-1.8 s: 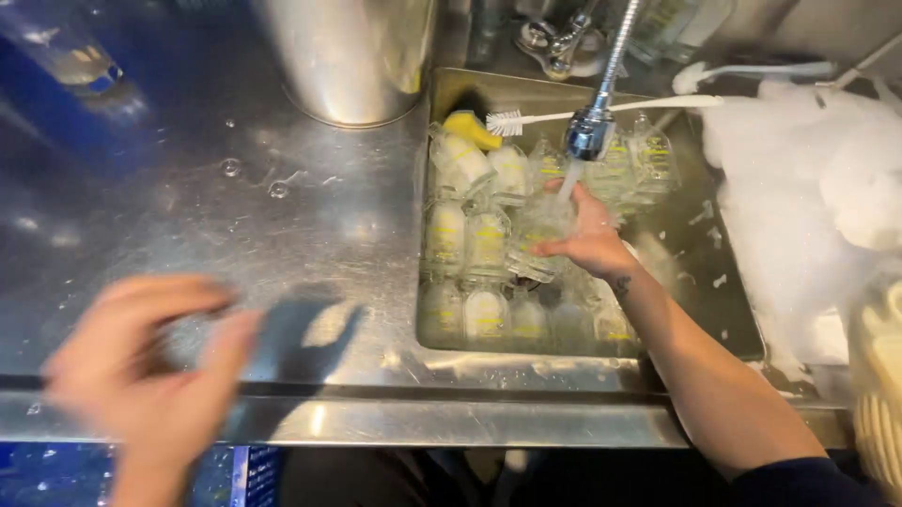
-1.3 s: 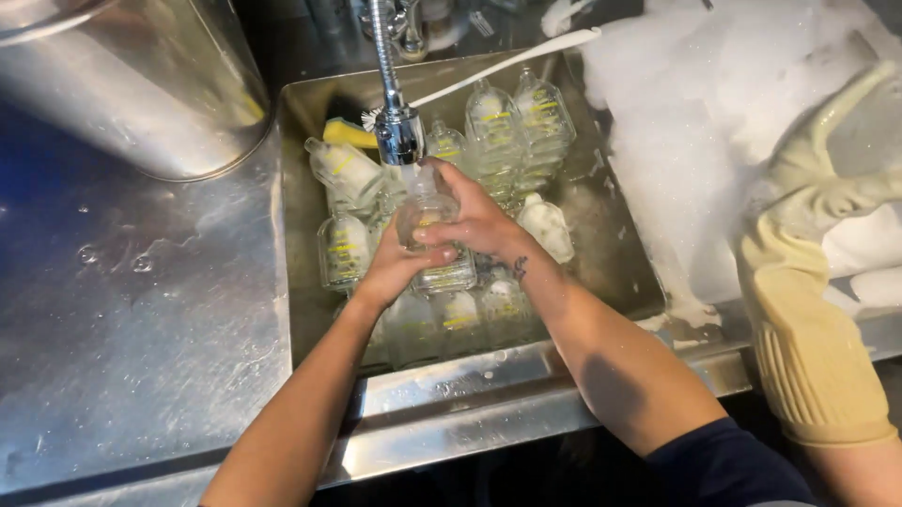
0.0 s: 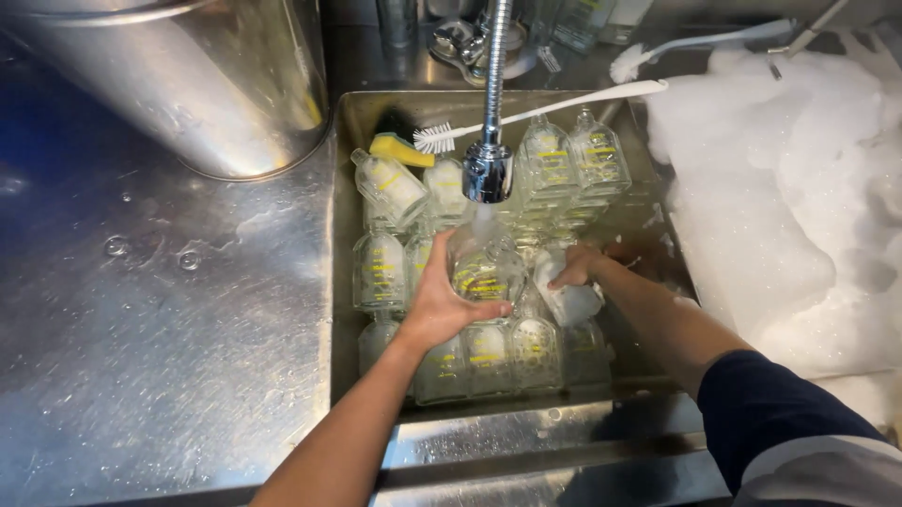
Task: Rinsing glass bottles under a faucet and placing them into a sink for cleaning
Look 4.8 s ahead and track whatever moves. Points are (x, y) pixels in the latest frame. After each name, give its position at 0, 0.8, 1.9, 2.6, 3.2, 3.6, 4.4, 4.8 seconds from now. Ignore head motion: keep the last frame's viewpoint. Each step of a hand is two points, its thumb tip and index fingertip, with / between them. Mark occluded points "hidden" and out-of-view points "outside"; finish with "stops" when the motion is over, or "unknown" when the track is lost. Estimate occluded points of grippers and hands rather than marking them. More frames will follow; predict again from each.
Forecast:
pair of clear glass bottles with yellow print: (486, 276) (481, 258) (428, 262) (406, 226) (420, 222) (412, 219) stops
pair of soapy glass bottles with yellow print: (567, 284) (565, 265) (509, 262) (466, 284) (466, 279) stops
left hand: (518, 308)/(472, 230) (510, 292)/(466, 219) (419, 316)/(405, 221) (356, 231)/(407, 179) (373, 230)/(431, 175) (359, 237)/(428, 168) (365, 251)/(432, 160) (366, 250)/(433, 159)
right hand: (549, 284)/(570, 257) (552, 259)/(561, 245) (511, 310)/(512, 227) (460, 315)/(470, 230) (464, 317)/(471, 235) (464, 318)/(470, 238) (463, 320)/(477, 233) (462, 317)/(476, 231)

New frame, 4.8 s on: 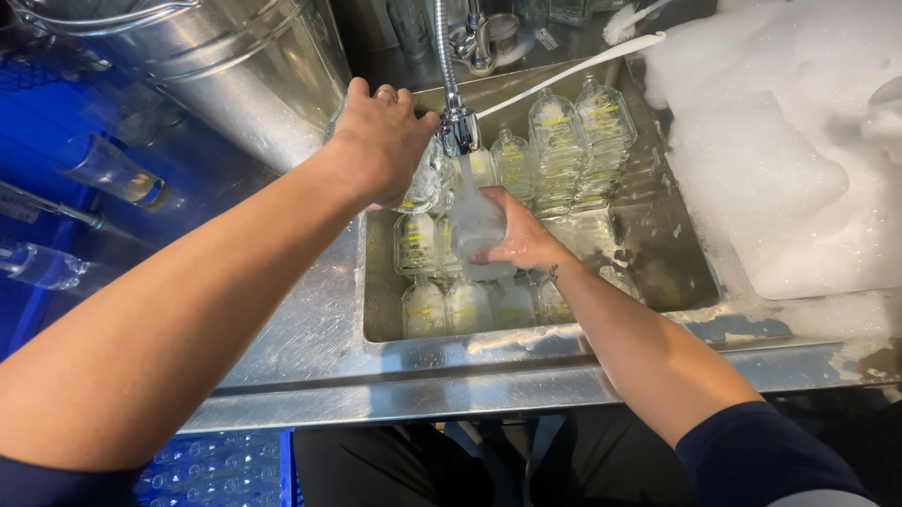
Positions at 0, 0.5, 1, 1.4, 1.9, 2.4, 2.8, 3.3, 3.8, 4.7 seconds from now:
pair of clear glass bottles with yellow print: (409, 175) (405, 173) (402, 168) (389, 153) (372, 147) (368, 142) (375, 215) (395, 228) (376, 202) (379, 189)
pair of soapy glass bottles with yellow print: (478, 230) (477, 230) (477, 231) (478, 229) (479, 228) (486, 225) (487, 209) (491, 217) (485, 235) (483, 222)
left hand: (373, 201)/(420, 129) (376, 199)/(418, 128) (380, 195)/(423, 119) (389, 186)/(428, 117) (430, 192)/(424, 157) (425, 196)/(409, 165) (369, 263)/(381, 177) (404, 266)/(391, 187) (398, 224)/(365, 169) (379, 190)/(361, 173)
right hand: (467, 260)/(482, 192) (468, 264)/(477, 196) (470, 263)/(478, 194) (468, 263)/(476, 195) (467, 261)/(478, 196) (472, 255)/(485, 192) (473, 241)/(497, 182) (473, 243)/(500, 185) (479, 260)/(489, 203) (477, 196)/(503, 183)

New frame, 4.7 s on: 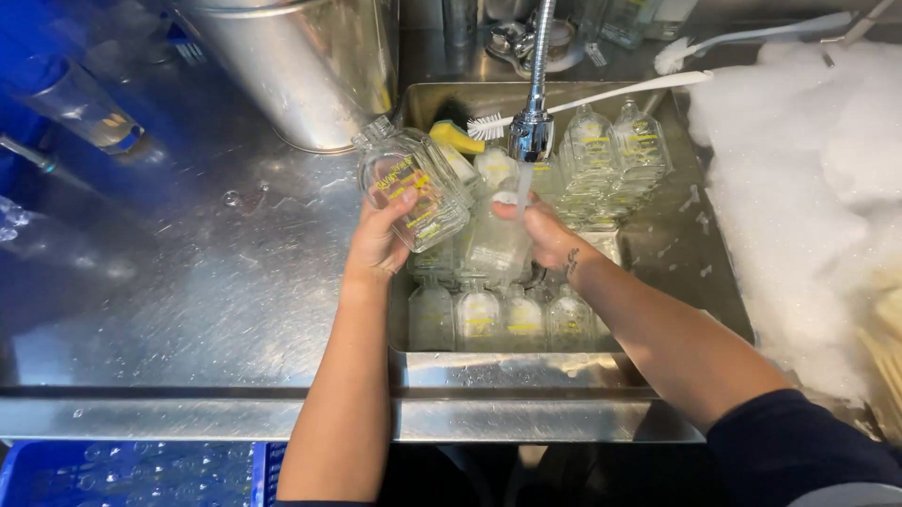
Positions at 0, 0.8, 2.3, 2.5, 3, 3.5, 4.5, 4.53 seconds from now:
pair of clear glass bottles with yellow print: (416, 187) (532, 237) (522, 241) (524, 240) (523, 238) (519, 241) (512, 246) (512, 246)
pair of soapy glass bottles with yellow print: (498, 232) (664, 232) (622, 161) (623, 163) (593, 228) (666, 212) (765, 186) (766, 191)
left hand: (422, 189)/(395, 165) (542, 278)/(519, 204) (527, 284)/(512, 201) (526, 283)/(515, 200) (519, 277)/(508, 199) (531, 276)/(517, 204) (516, 283)/(509, 202) (517, 283)/(509, 202)
right hand: (501, 206)/(520, 195) (665, 170)/(625, 187) (665, 195)/(577, 134) (669, 201)/(578, 137) (651, 210)/(580, 202) (636, 252)/(604, 248) (703, 258)/(684, 241) (708, 265)/(680, 245)

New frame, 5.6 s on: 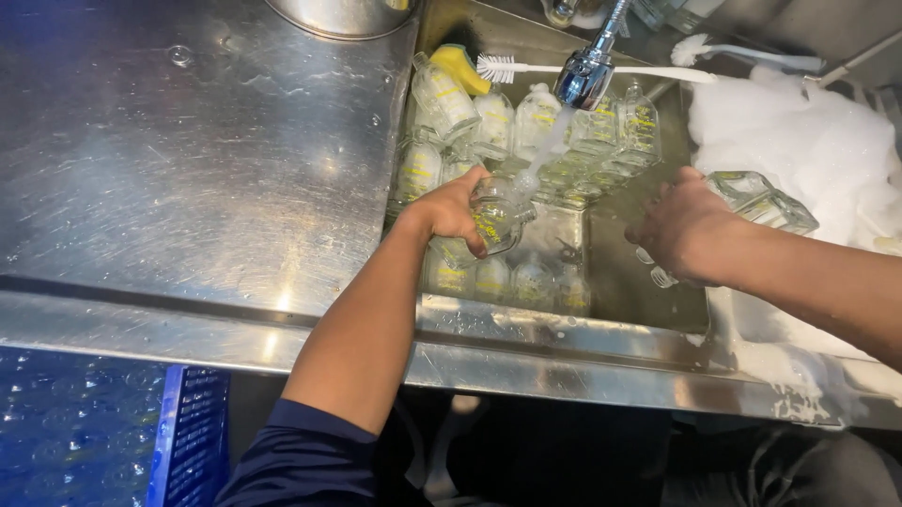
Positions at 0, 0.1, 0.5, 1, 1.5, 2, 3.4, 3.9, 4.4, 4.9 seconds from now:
pair of clear glass bottles with yellow print: (500, 211) (499, 211) (496, 211) (489, 186) (490, 193) (491, 195) (491, 198) (490, 198) (550, 170) (493, 147)
pair of soapy glass bottles with yellow print: (740, 214) (741, 214) (736, 213) (738, 212) (735, 203) (734, 203) (728, 211) (724, 216) (720, 286) (555, 249)
left hand: (489, 260)/(495, 189) (490, 262)/(495, 190) (491, 257)/(492, 190) (500, 219)/(479, 155) (506, 224)/(490, 159) (504, 225)/(491, 158) (505, 230)/(495, 161) (507, 228)/(496, 160) (574, 168)/(539, 115) (457, 190)/(508, 96)
right hand: (686, 253)/(647, 242) (687, 253)/(648, 241) (689, 259)/(642, 239) (702, 265)/(641, 240) (711, 253)/(635, 224) (710, 255)/(632, 225) (699, 257)/(624, 235) (697, 268)/(620, 241) (720, 317)/(624, 251) (557, 260)/(534, 184)

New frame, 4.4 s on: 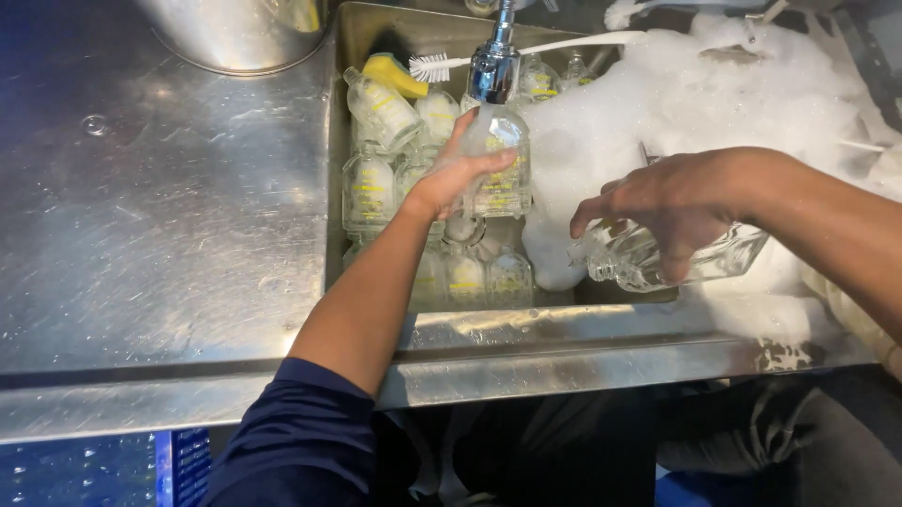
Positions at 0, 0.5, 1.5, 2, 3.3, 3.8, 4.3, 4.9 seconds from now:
pair of clear glass bottles with yellow print: (496, 162) (427, 152) (426, 114) (439, 117) (439, 105) (435, 99) (425, 78) (384, 12)
pair of soapy glass bottles with yellow print: (674, 251) (513, 240) (456, 210) (458, 213) stops
left hand: (515, 157)/(478, 109) (398, 202)/(432, 99) (374, 151)/(449, 76) (388, 149)/(469, 83) (391, 111)/(478, 68) (382, 112)/(477, 66) (403, 100)/(495, 57) (426, 137)/(457, 109)
right hand: (677, 283)/(578, 231) (514, 251)/(483, 179) (448, 237)/(458, 151) (445, 243)/(456, 154) (446, 242)/(455, 155) (447, 243)/(456, 156) (443, 245)/(457, 164) (448, 244)/(461, 157)

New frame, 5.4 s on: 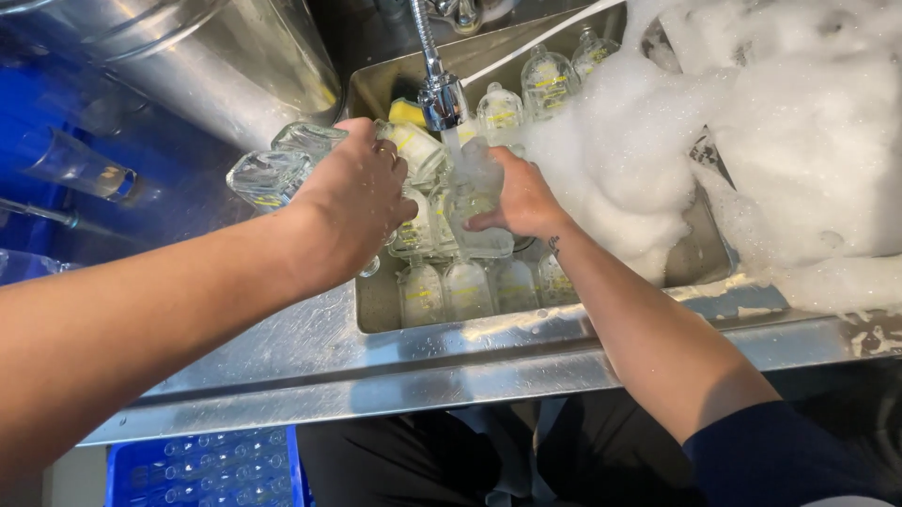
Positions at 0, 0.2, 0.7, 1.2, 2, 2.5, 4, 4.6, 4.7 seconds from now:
pair of clear glass bottles with yellow print: (293, 172) (290, 166) (300, 164) (307, 169) (280, 178) (287, 187) (463, 202) (484, 203) (482, 204)
pair of soapy glass bottles with yellow print: (479, 204) (481, 200) (484, 196) (484, 196) (468, 212) (466, 212) (586, 122) (599, 175) (587, 149)
left hand: (358, 216)/(387, 207) (357, 214)/(387, 202) (368, 209)/(398, 200) (371, 212)/(405, 206) (357, 210)/(385, 209) (340, 228)/(387, 197) (487, 232)/(449, 154) (504, 244)/(474, 167) (505, 246)/(474, 168)
right hand: (467, 231)/(484, 158) (468, 220)/(492, 153) (470, 216)/(495, 149) (471, 218)/(496, 148) (455, 241)/(480, 167) (467, 192)/(499, 166) (633, 84)/(590, 101) (629, 116)/(582, 122) (626, 120)/(587, 127)

